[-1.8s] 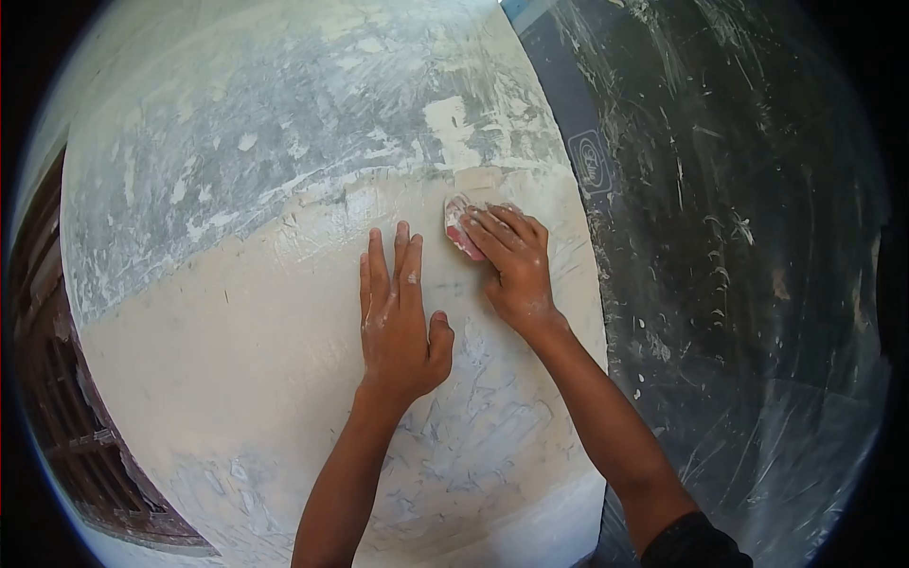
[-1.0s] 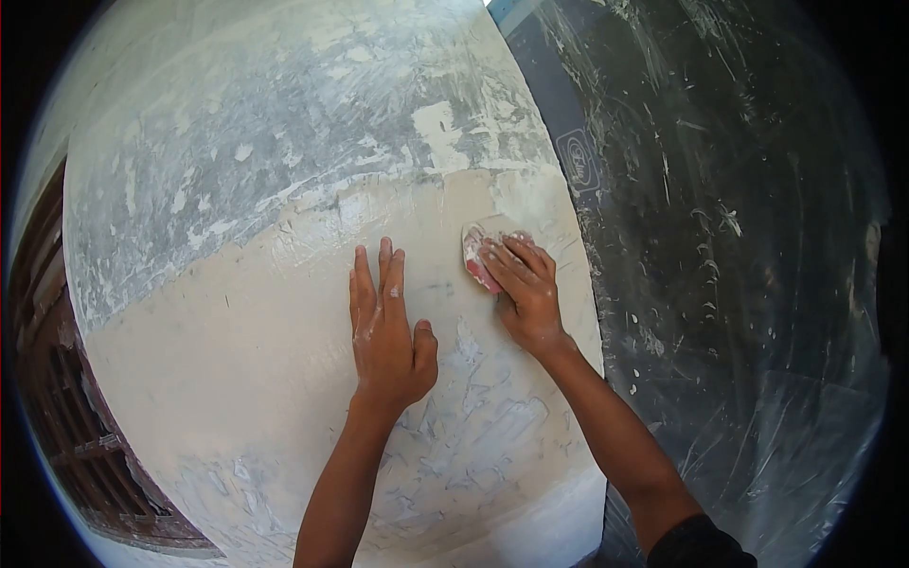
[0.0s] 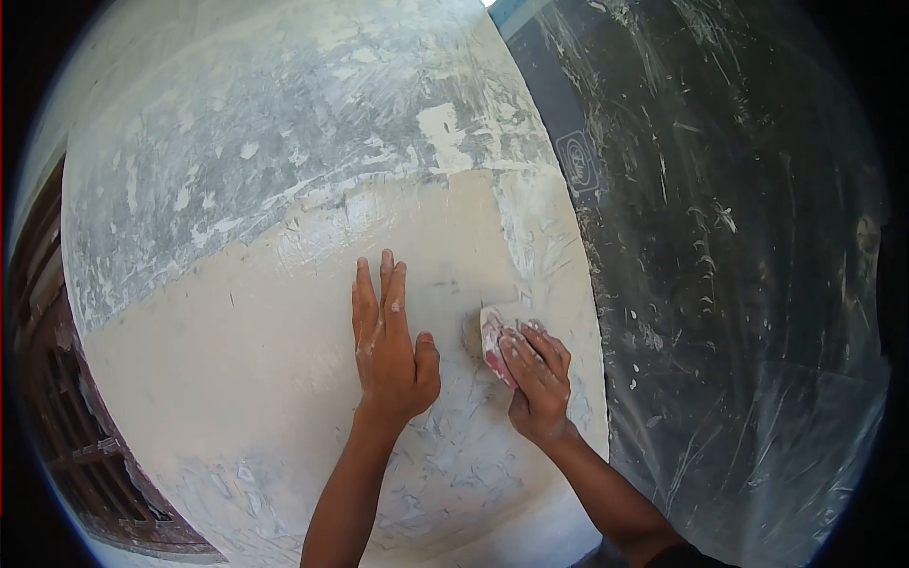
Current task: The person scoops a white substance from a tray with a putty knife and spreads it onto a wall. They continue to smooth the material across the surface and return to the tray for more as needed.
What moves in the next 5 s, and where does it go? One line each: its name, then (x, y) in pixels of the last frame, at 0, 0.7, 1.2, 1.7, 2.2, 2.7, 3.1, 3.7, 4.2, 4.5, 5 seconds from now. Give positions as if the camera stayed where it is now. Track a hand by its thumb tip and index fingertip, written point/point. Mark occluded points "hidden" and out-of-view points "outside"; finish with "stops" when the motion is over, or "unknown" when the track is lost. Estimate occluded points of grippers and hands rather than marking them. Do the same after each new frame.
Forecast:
small red putty scraper: (501, 344) (495, 286) (523, 335) (518, 314) (485, 226) (512, 317) (506, 313) (498, 225) (539, 321) (502, 202) (527, 286)
left hand: (417, 339)/(399, 267) (413, 344)/(392, 276) (419, 341)/(402, 270) (419, 340)/(401, 271) (433, 342)/(415, 280) (414, 365)/(397, 293) unknown
right hand: (522, 374)/(503, 345) (514, 326)/(496, 288) (545, 361)/(527, 334) (538, 342)/(518, 317) (509, 251)/(488, 214) (535, 337)/(516, 312) (527, 341)/(504, 314) (519, 257)/(497, 218) (556, 347)/(539, 318) (519, 230)/(499, 195) (545, 316)/(521, 282)

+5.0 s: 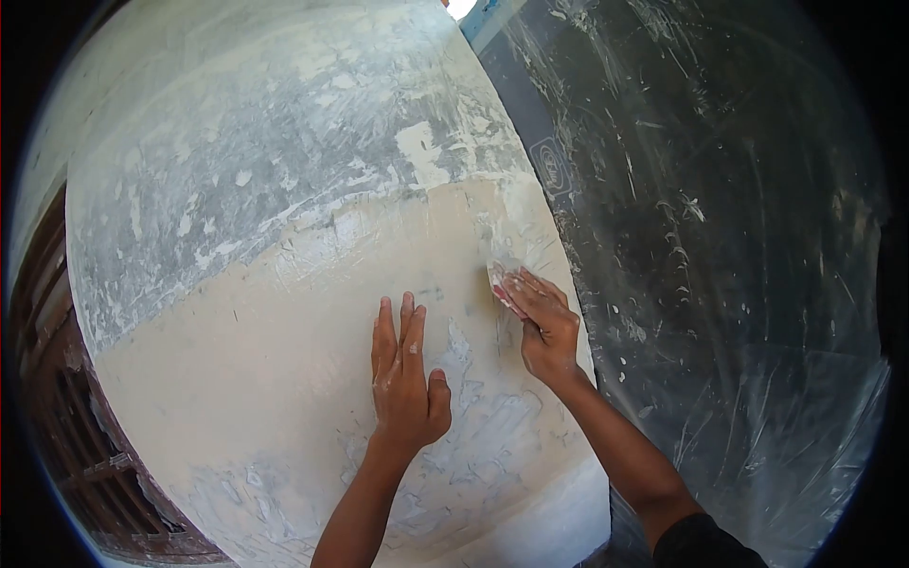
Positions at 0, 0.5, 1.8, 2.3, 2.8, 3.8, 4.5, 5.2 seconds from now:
small red putty scraper: (506, 288) (478, 422) outside outside outside outside outside outside
left hand: (435, 363)/(418, 307) (425, 409)/(409, 359) outside outside outside outside stops
right hand: (525, 316)/(499, 285) (497, 444)/(471, 428) outside outside outside outside outside outside

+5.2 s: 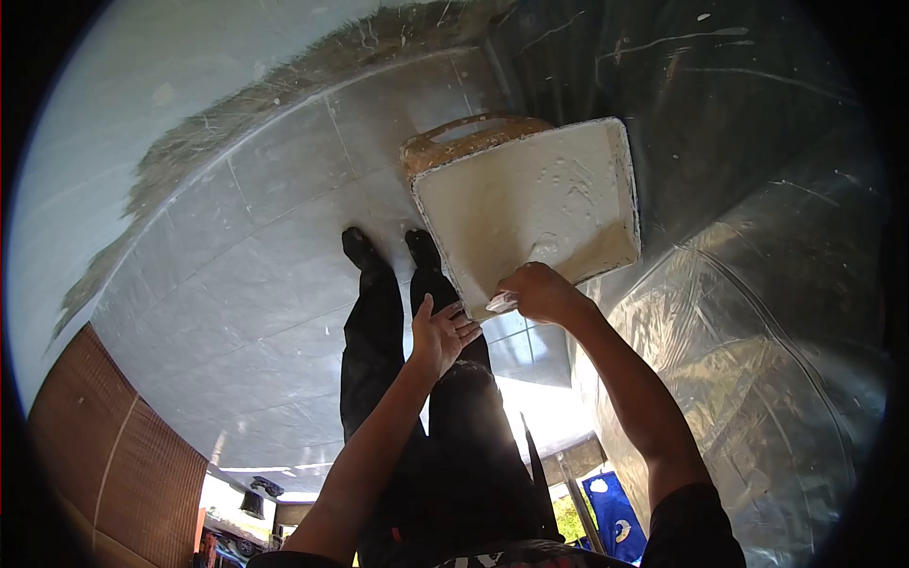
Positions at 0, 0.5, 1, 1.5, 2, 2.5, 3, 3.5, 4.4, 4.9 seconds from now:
small red putty scraper: (503, 301) (518, 290) (512, 296) (602, 317) hidden hidden hidden hidden hidden hidden
left hand: (427, 291)/(468, 303) (428, 294)/(467, 304) (429, 292)/(462, 302) (377, 261)/(421, 240) unknown
right hand: (520, 296)/(500, 294) (537, 288)/(515, 284) (528, 289)/(510, 284) (633, 328)/(622, 288) unknown

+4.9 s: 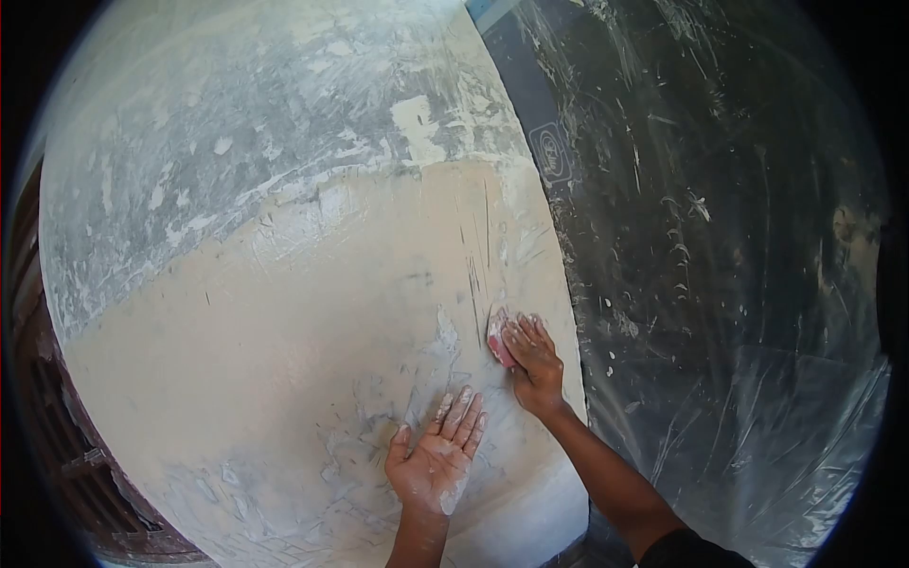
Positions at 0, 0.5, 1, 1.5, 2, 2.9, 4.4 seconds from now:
small red putty scraper: (506, 337) (514, 216) (485, 217) (497, 396) (481, 445) (506, 409) (550, 535)
right hand: (520, 360)/(503, 335) (529, 240)/(514, 207) (505, 250)/(487, 209) (522, 416)/(498, 405) (502, 466)/(478, 450) (535, 430)/(512, 415) (557, 546)/(553, 529)

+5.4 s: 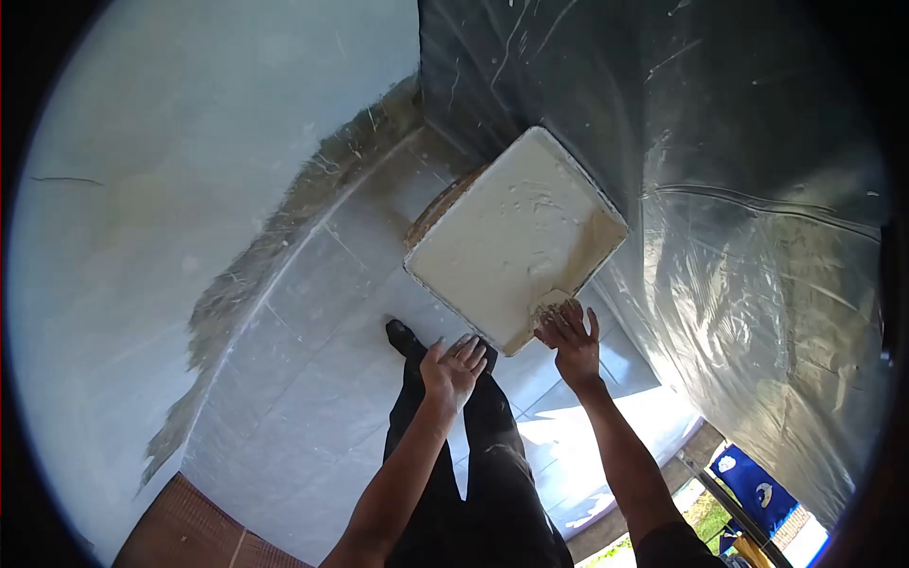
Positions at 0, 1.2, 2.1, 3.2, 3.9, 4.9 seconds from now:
small red putty scraper: (555, 314) (565, 273) (589, 330) hidden hidden hidden
right hand: (557, 339)/(540, 327) (574, 271)/(569, 252) (606, 339)/(600, 313) unknown

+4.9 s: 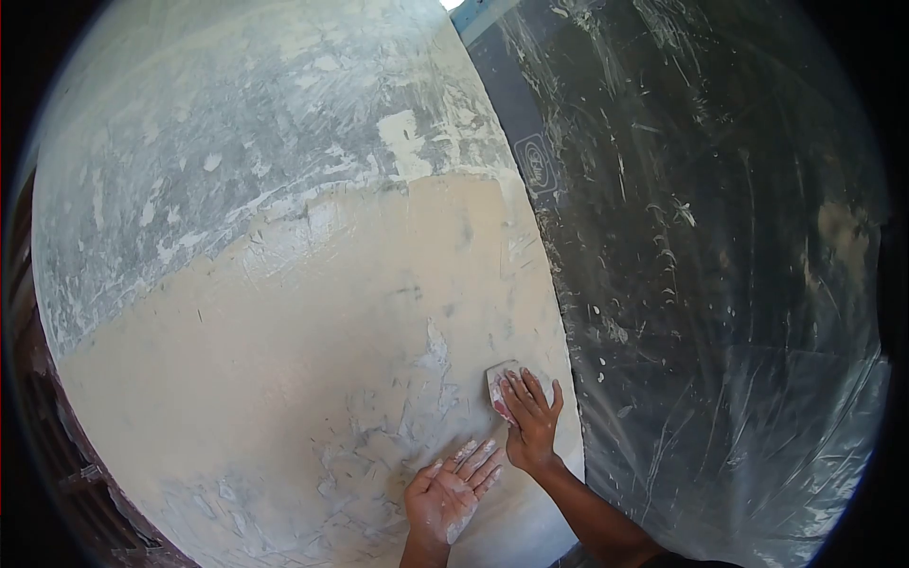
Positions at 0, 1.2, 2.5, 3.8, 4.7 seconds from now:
small red putty scraper: (507, 390) (514, 277) (508, 215) (502, 195) (517, 390)
left hand: (437, 462)/(478, 444) (436, 474)/(478, 453) (419, 478)/(465, 458) (403, 479)/(450, 457) (422, 470)/(468, 449)
right hand: (517, 408)/(505, 372) (516, 304)/(512, 263) (515, 249)/(510, 203) (518, 229)/(503, 184) (531, 418)/(515, 385)

